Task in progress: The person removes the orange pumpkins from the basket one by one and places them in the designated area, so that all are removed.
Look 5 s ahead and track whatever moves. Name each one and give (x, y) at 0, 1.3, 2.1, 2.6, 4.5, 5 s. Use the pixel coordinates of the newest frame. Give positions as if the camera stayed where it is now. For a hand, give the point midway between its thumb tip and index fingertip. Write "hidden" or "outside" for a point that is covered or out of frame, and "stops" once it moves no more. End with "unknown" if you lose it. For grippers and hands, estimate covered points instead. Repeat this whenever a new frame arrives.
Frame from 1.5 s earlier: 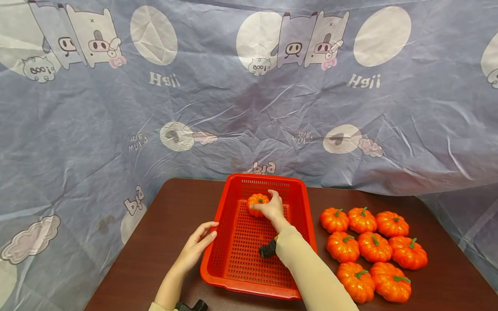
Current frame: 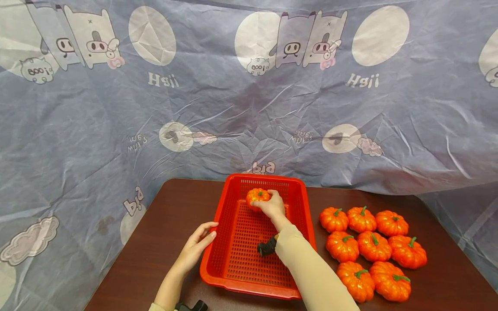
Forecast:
small orange pumpkin: (258, 199) (274, 179) (309, 188) (338, 205) hidden hidden
right hand: (266, 197) (282, 178) (321, 188) (351, 203) unknown

